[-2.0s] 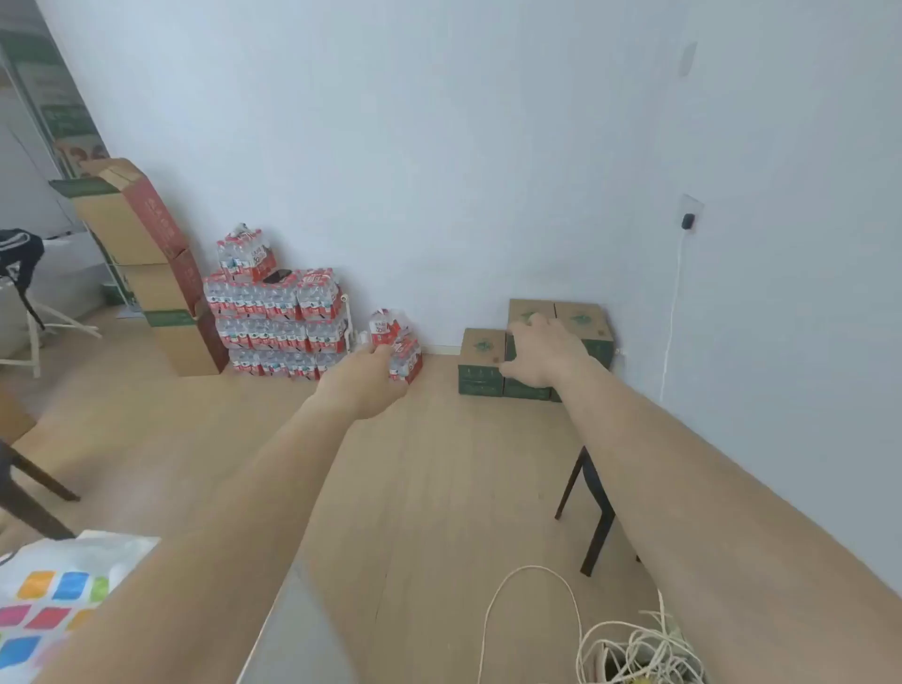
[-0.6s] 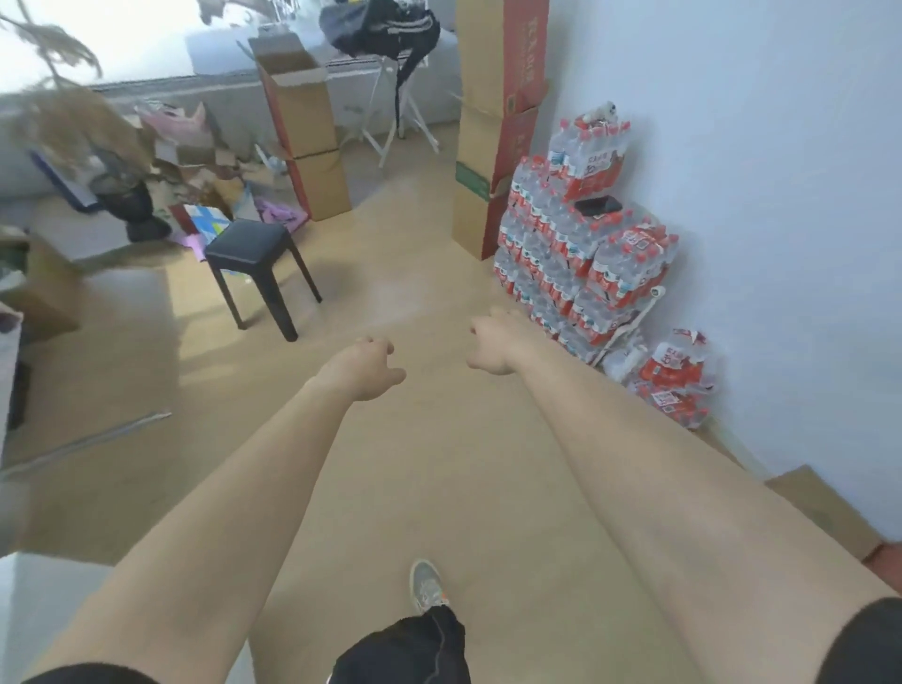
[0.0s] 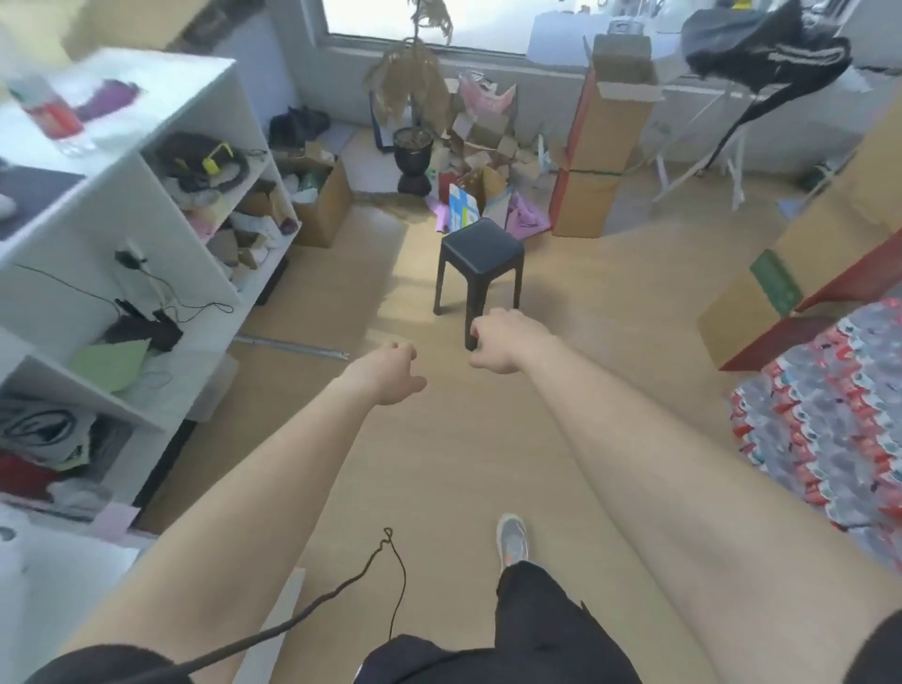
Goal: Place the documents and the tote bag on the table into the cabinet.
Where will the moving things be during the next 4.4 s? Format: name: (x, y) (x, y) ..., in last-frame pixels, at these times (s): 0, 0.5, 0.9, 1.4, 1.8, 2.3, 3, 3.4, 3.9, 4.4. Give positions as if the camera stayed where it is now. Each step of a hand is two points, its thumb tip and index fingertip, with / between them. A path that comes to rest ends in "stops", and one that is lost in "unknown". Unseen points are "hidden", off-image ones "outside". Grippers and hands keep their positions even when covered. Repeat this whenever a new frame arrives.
left hand: (424, 378)/(409, 353) (302, 275)/(283, 270) (154, 250)/(132, 253) (12, 297)/outside outside outside outside outside outside outside
right hand: (474, 355)/(479, 337) (341, 236)/(341, 227) (180, 206)/(178, 202) (7, 255)/outside outside outside outside outside outside outside

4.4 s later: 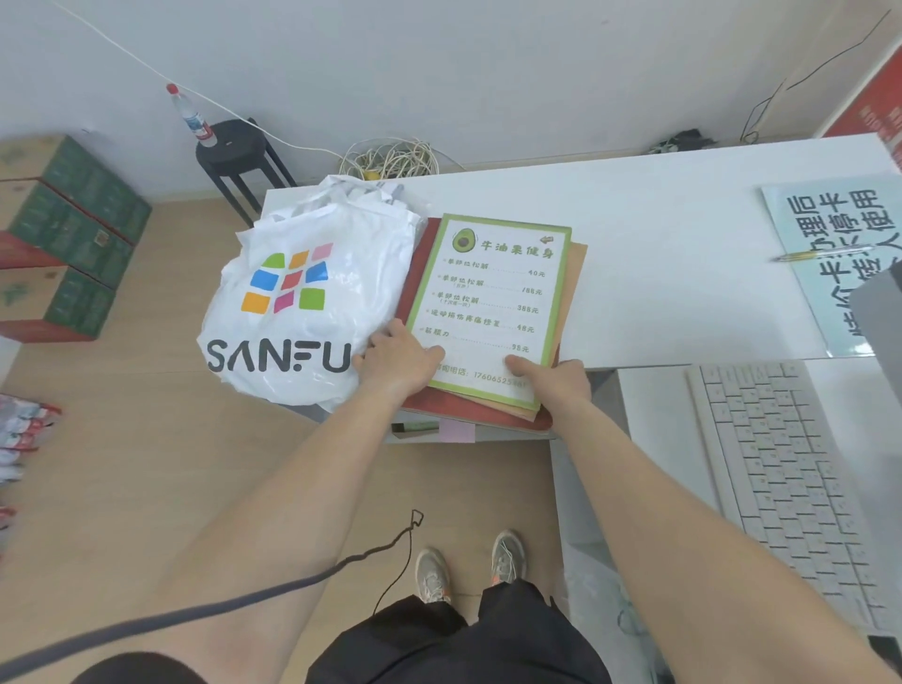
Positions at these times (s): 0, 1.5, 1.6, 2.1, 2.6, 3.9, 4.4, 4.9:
stack of documents with red folder: (489, 313) (502, 410) (485, 449) (427, 631) (435, 542) (444, 403) stops
white SANFU tote bag: (304, 292) (304, 292) (304, 292) (304, 292) (304, 292) (304, 292) (304, 292) (318, 304)
left hand: (435, 349)/(394, 329) (457, 448)/(427, 445) (445, 482)/(416, 471) (383, 636)/(366, 609) (405, 558)/(390, 554) (418, 438)/(398, 411) (268, 496)/(248, 442) (249, 349)/(210, 326)
right hand: (503, 359)/(541, 369) (548, 446)/(587, 434) (535, 484)/(577, 474) (480, 667)/(532, 645) (472, 567)/(512, 557) (494, 430)/(508, 411) (408, 466)/(435, 425) (327, 347)/(388, 324)

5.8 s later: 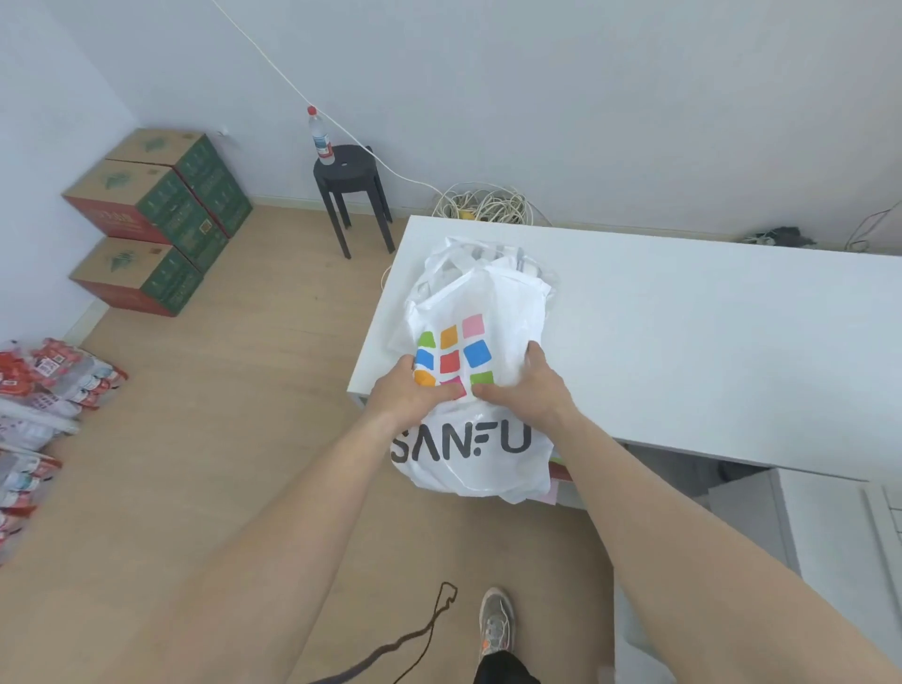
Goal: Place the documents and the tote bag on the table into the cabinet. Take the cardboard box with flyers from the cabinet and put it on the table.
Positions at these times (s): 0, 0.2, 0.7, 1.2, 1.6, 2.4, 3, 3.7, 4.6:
white SANFU tote bag: (471, 367) (474, 374) (428, 410) (400, 637) (421, 614) (488, 420) (475, 415) (474, 425) (474, 425)
open cardboard flyer box: (477, 499) (477, 499) (477, 499) (477, 499) (477, 499) (477, 499) (477, 499) (477, 499) (506, 451)
stack of green flyers: (489, 477) (489, 477) (489, 477) (489, 477) (489, 477) (489, 477) (489, 477) (489, 477) (511, 447)
left hand: (467, 382)/(435, 370) (474, 397)/(425, 353) (428, 470)/(387, 405) outside/(348, 653) outside/(380, 621) (488, 440)/(464, 408) (470, 430)/(441, 397) (459, 556)/(439, 518) (457, 455)/(460, 450)
right hand: (474, 383)/(517, 354) (481, 393)/(517, 359) (422, 465)/(474, 401) outside/(429, 660) outside/(451, 621) (491, 441)/(506, 416) (501, 445)/(533, 423) (512, 557)/(539, 529) (555, 467)/(549, 461)

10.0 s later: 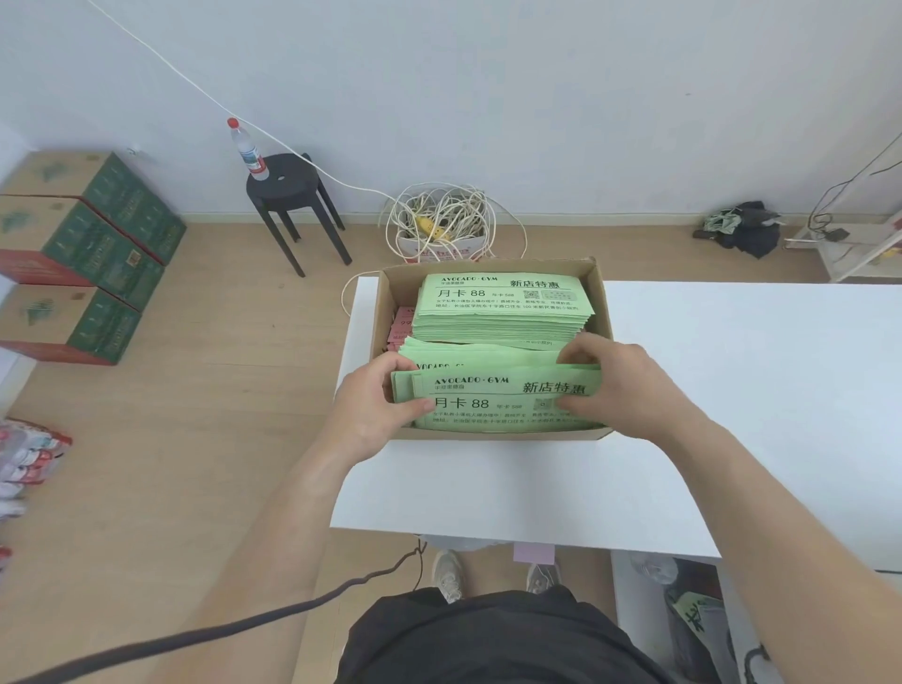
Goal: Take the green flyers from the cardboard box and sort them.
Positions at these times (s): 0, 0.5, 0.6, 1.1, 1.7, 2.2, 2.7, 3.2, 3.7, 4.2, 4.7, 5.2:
stack of green flyers: (499, 398) (495, 387) (497, 387) (495, 390) (492, 394) (497, 385) (571, 289) (834, 326) outside (782, 406) (784, 407) (792, 406)
thin stack of pink flyers: hidden hidden hidden hidden hidden hidden hidden (696, 361) (868, 451) (722, 454) (710, 438) (719, 445)
left hand: (436, 405)/(421, 379) (433, 384)/(421, 354) (440, 386)/(429, 358) (438, 403)/(425, 372) (433, 406)/(425, 375) (454, 419)/(427, 355) (511, 309)/(491, 267) (735, 332)/(740, 286) outside/(870, 365) (754, 393)/(707, 393) (694, 422)/(714, 396) (679, 418)/(692, 375)
right hand: (561, 402)/(561, 370) (550, 384)/(553, 351) (555, 383)/(559, 350) (546, 394)/(554, 346) (473, 412)/(464, 363) (492, 403)/(479, 355) (551, 310)/(543, 251) (785, 341)/(815, 291) outside (746, 400)/(731, 372) (716, 423)/(739, 381) (720, 410)/(752, 386)

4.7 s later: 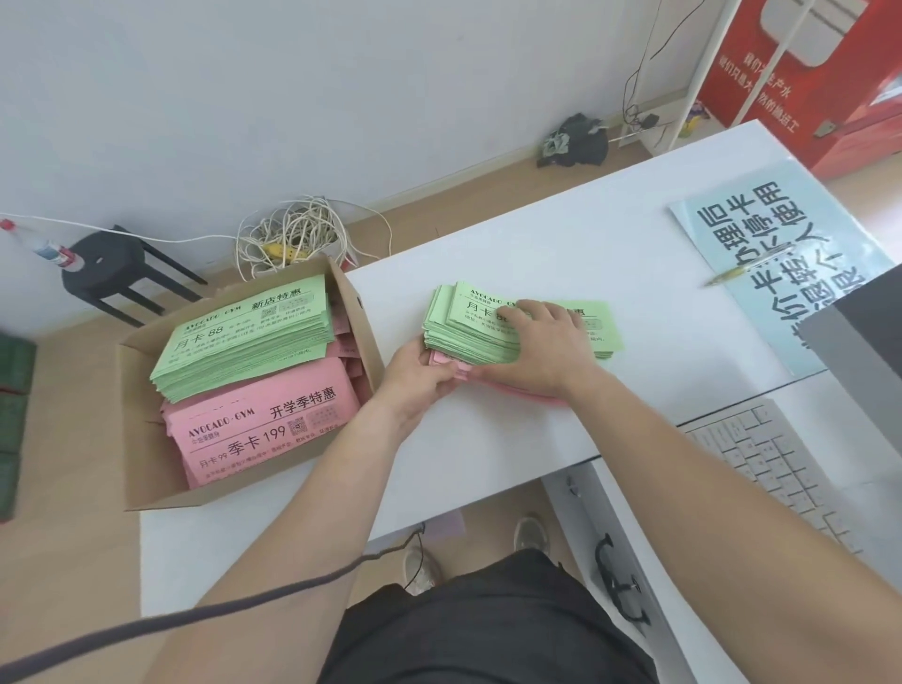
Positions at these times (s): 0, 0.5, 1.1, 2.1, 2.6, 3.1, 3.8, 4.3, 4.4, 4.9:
stack of green flyers: (519, 329) (531, 323) (537, 322) (521, 331) (521, 331) (543, 327) (531, 355) (527, 374) stops
thin stack of pink flyers: (486, 378) (492, 382) (466, 366) (249, 420) (222, 434) stops
left hand: (457, 372)/(463, 342) (436, 376)/(435, 331) (421, 339)/(412, 311) (167, 448)/(136, 427) (447, 318)/(442, 294) (506, 304)/(458, 285) (497, 346)/(470, 339) (498, 379)/(454, 351) (491, 376)/(451, 344) (482, 372)/(464, 325)
right hand: (467, 368)/(499, 314) (475, 352)/(514, 313) (481, 357)/(523, 312) (268, 372)/(256, 363) (510, 327)/(507, 315) (592, 321)/(630, 332) (558, 357)/(595, 357) (565, 385)/(582, 371) (566, 384)/(583, 369) (569, 385)/(592, 360)

